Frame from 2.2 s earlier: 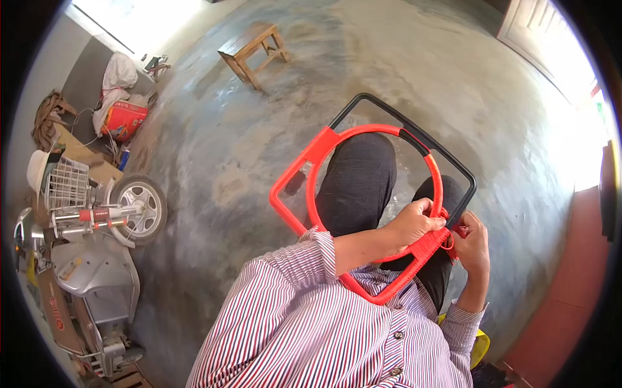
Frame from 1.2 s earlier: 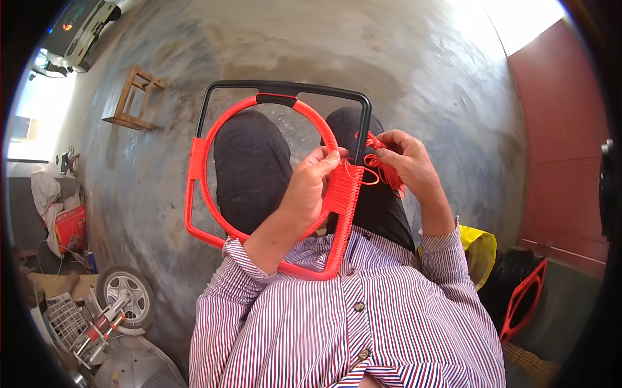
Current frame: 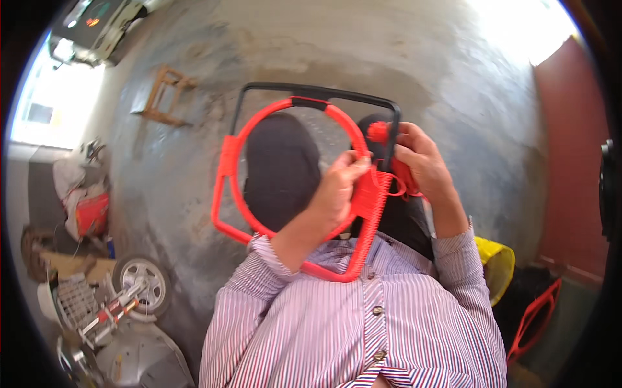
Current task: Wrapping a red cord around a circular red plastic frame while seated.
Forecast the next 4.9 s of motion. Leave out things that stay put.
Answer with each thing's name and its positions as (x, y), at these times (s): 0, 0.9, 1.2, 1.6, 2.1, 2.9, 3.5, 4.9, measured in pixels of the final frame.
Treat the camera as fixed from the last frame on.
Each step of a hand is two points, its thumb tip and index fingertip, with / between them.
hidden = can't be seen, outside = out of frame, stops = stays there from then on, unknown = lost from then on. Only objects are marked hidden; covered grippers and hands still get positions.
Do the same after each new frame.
bundle of red cord: (397, 163) (523, 166) (462, 167) (410, 183) (409, 186) (408, 186) (408, 139) (421, 178)
left hand: (364, 159)/(369, 152) (364, 161)/(370, 156) (363, 161)/(375, 162) (355, 171)/(370, 164) (356, 174)/(371, 169) (356, 173)/(371, 169) (346, 161)/(347, 142) (351, 171)/(366, 162)
right hand: (394, 145)/(391, 124) (550, 148)/(542, 142) (470, 144)/(459, 142) (392, 176)/(399, 183) (394, 180)/(399, 185) (393, 181)/(397, 185) (365, 165)/(351, 141) (413, 169)/(408, 161)

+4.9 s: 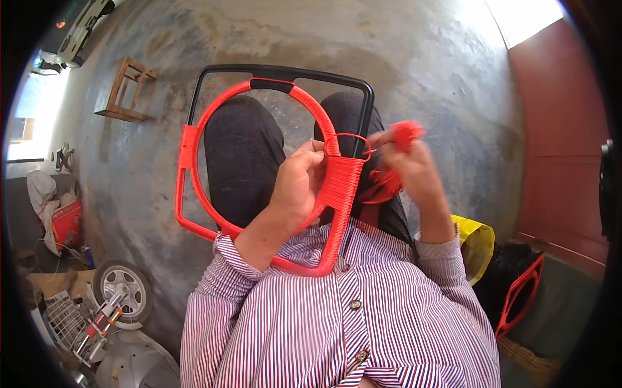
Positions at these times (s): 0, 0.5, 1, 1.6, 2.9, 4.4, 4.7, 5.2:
bundle of red cord: (396, 158) (417, 171) (424, 175) (427, 186) (356, 118) (395, 164) (412, 169) (406, 176)
left hand: (319, 154)/(335, 143) (325, 147)/(331, 149) (331, 152)/(346, 151) (340, 164)/(338, 145) (354, 142)/(359, 138) (346, 142)/(349, 143) stops
right hand: (386, 150)/(380, 141) (410, 160)/(404, 152) (417, 168)/(412, 159) (417, 182)/(409, 164) (356, 115)/(358, 71) (379, 154)/(380, 156) (400, 157)/(397, 156) (390, 166)/(393, 177)

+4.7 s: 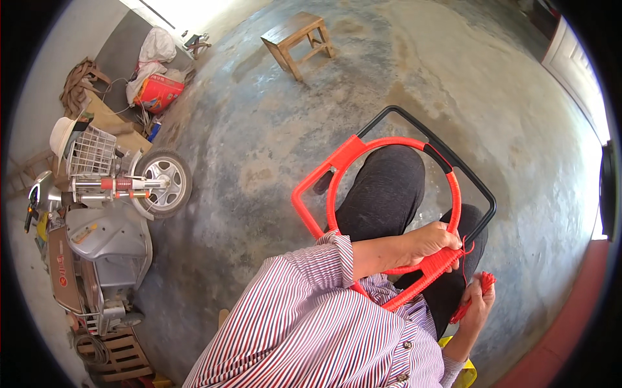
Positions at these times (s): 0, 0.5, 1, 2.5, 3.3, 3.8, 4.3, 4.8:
red and black frame with circular ring: (394, 206) (395, 207) (399, 209) (415, 216) (398, 208) (396, 206) (392, 205) (391, 204)
bundle of red cord: (477, 293) (471, 295) (462, 297) (471, 211) (511, 314) (473, 295) (497, 301) (521, 326)
left hand: (460, 243)/(460, 246) (459, 244)/(458, 245) (454, 234)/(453, 235) (450, 229)/(461, 224) (454, 246)/(451, 247) stops
right hand: (477, 280)/(474, 277) (468, 281)/(463, 290) (456, 291)/(452, 300) (454, 253)/(462, 254) (529, 295)/(537, 285) (463, 291)/(466, 285) (496, 294)/(499, 288) (531, 329)/(542, 312)

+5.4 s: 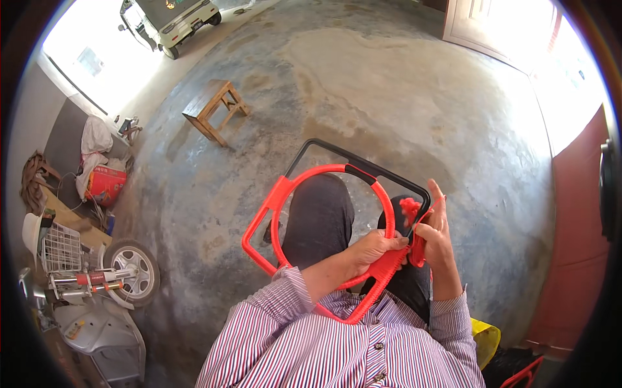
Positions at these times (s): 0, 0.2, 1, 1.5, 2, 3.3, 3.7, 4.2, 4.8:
bundle of red cord: (415, 228) (418, 214) (505, 277) (427, 256) (449, 293) (406, 214) (499, 288) (423, 247) (488, 285)
left hand: (407, 238)/(405, 245) (408, 237)/(406, 245) (400, 229)/(400, 237) (399, 232)/(400, 241) (393, 228)/(395, 229) (388, 221)/(404, 219) (400, 232)/(399, 236) (401, 235)/(399, 237) (399, 228)/(400, 231)
right hand: (416, 222)/(424, 185) (409, 214)/(410, 194) (525, 259)/(517, 264) (416, 258)/(417, 261) (444, 283)/(448, 294) (409, 241)/(417, 239) (513, 284)/(513, 264) (416, 249)/(417, 244) (493, 273)/(494, 266)

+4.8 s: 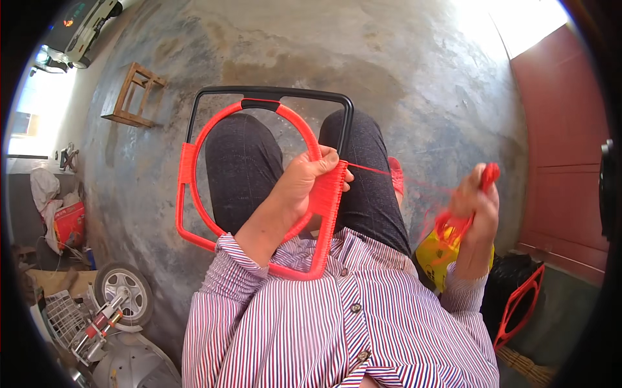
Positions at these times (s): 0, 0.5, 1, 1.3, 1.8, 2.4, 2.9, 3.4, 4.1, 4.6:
bundle of red cord: (468, 204) (363, 178) (347, 147) (385, 163) (437, 182) (407, 208) (350, 115) (336, 121) (338, 140) (337, 140)
left hand: (335, 153)/(338, 156) (326, 160)/(330, 171) (334, 162)/(340, 169) (332, 159)/(336, 169) (330, 159)/(333, 169) (320, 154)/(327, 156) (308, 154)/(303, 130) (310, 148)/(335, 137) (305, 150)/(326, 135) (310, 148)/(336, 133)
right hand: (472, 189)/(471, 179) (356, 183)/(347, 148) (328, 141)/(326, 129) (396, 171)/(396, 162) (441, 156)/(435, 157) (394, 213)/(395, 220) (362, 123)/(357, 110) (400, 332)/(351, 323) (422, 385)/outside (373, 150)/(379, 131)

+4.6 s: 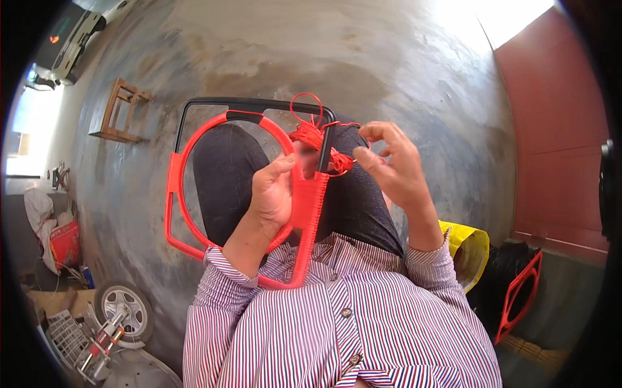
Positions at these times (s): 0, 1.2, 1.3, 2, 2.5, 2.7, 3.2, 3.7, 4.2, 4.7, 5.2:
bundle of red cord: (320, 145) (374, 186) (381, 188) (495, 178) (345, 170) (325, 154) (387, 177) (391, 181) (389, 200) (315, 142) (316, 120)
left hand: (293, 156)/(319, 138) (317, 166)/(325, 170) (316, 166)/(324, 170) (317, 159)/(320, 167) (320, 167)/(324, 175) (322, 168)/(325, 173) (320, 165)/(323, 173) (319, 165)/(322, 173) (315, 164)/(317, 163) (297, 163)/(285, 132) (295, 158)/(312, 140)
right hand: (356, 154)/(362, 134) (362, 187)/(363, 173) (366, 190)/(368, 176) (518, 156)/(510, 155) (345, 170)/(343, 130) (326, 157)/(320, 113) (407, 171)/(400, 169) (385, 168)/(375, 151) (376, 189)/(380, 195) (325, 141)/(329, 137) (339, 164)/(351, 154)

